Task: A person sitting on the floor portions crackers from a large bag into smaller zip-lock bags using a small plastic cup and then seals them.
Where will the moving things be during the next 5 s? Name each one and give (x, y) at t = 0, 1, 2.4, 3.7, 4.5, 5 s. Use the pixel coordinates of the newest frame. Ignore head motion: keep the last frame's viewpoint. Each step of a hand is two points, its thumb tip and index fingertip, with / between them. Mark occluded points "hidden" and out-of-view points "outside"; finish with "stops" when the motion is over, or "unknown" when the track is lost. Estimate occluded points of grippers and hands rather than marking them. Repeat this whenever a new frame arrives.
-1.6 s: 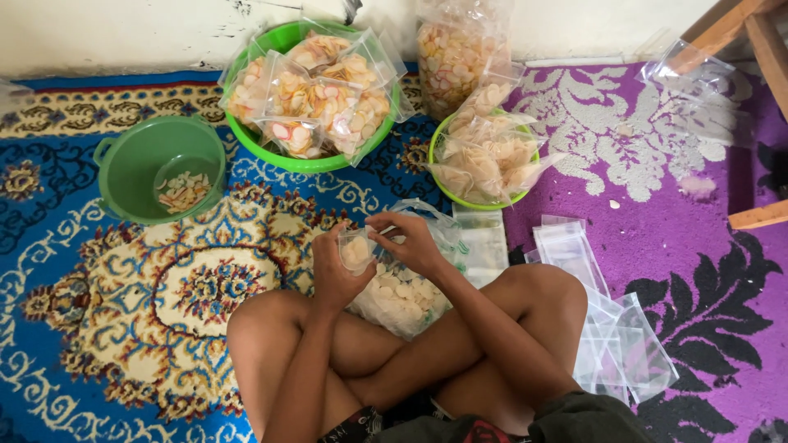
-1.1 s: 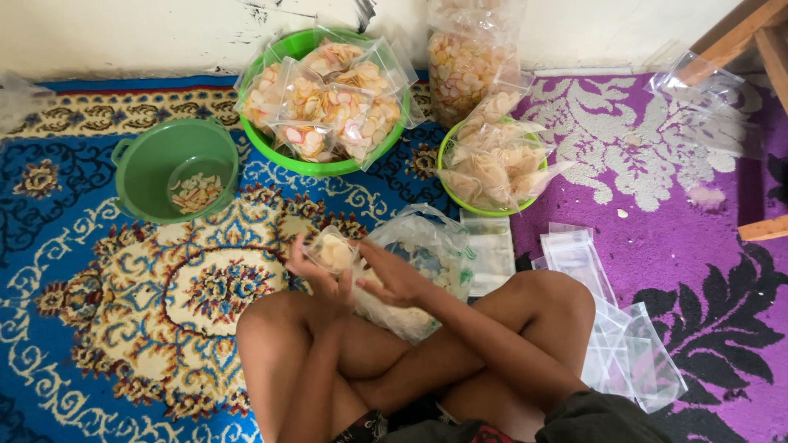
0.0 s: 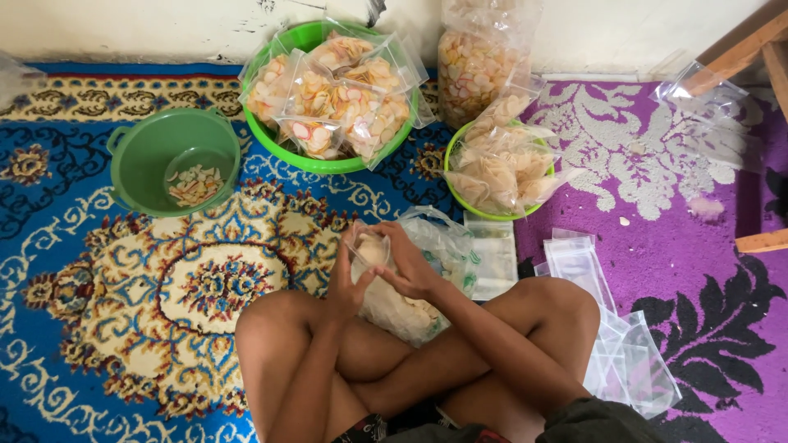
left hand: (383, 267)/(355, 227) (372, 252)/(355, 233) (370, 255)/(363, 250) (374, 251)/(366, 245) (369, 252)/(364, 249) (359, 247)/(355, 242)
right hand: (376, 266)/(372, 224) (376, 248)/(372, 229) (374, 245)/(377, 238) (375, 249)/(373, 243) (378, 249)/(377, 241) (383, 239)/(379, 234)

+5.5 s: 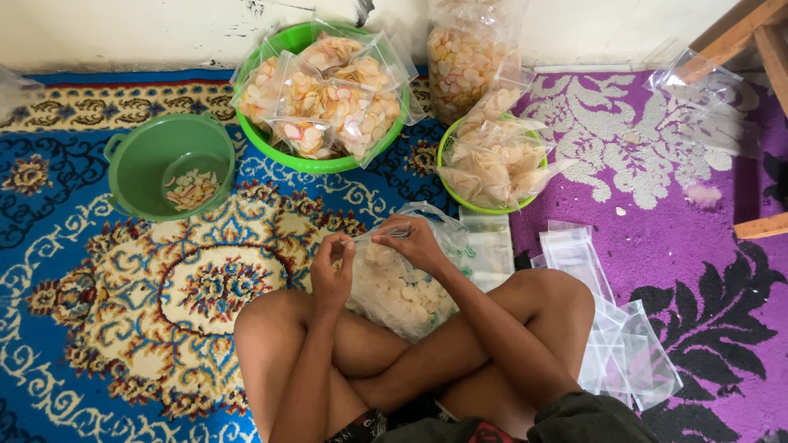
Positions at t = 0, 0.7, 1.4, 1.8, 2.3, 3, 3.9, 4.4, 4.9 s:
left hand: (351, 243)/(351, 239) (362, 247)/(355, 245) (353, 244)/(352, 241) (360, 248)/(354, 245) (363, 248)/(358, 248) (367, 253)/(360, 248) (354, 244)/(349, 246) stops

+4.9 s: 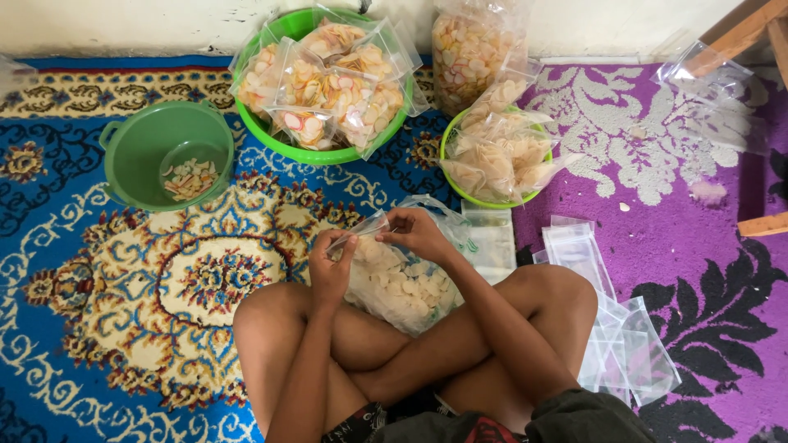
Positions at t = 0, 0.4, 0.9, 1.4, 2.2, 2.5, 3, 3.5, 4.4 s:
left hand: (354, 237)/(350, 240) (354, 237)/(349, 239) (353, 237)/(349, 240) (356, 238)/(350, 239) (361, 241)/(355, 241) (360, 240)/(355, 242) (365, 243)/(359, 244) stops

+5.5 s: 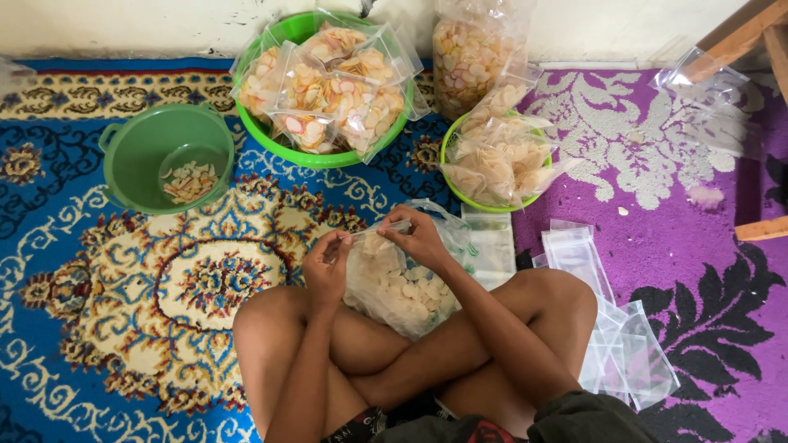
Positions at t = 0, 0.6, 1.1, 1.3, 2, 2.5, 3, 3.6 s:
small clear zip-lock bag of pale crackers: (372, 249) (366, 229) (348, 212) (348, 216) (359, 226) (366, 227) (344, 225) (382, 93)
left hand: (350, 239)/(349, 235) (372, 243)/(351, 228) (349, 238)/(340, 222) (349, 238)/(342, 223) (357, 238)/(350, 225) (340, 231)/(353, 248) (319, 231)/(337, 248) (312, 234)/(336, 217)
right hand: (380, 232)/(383, 230) (373, 234)/(376, 212) (376, 253)/(369, 234) (374, 252)/(369, 231) (379, 226)/(378, 227) (389, 213)/(386, 229) (363, 265)/(360, 251) (390, 123)/(411, 99)

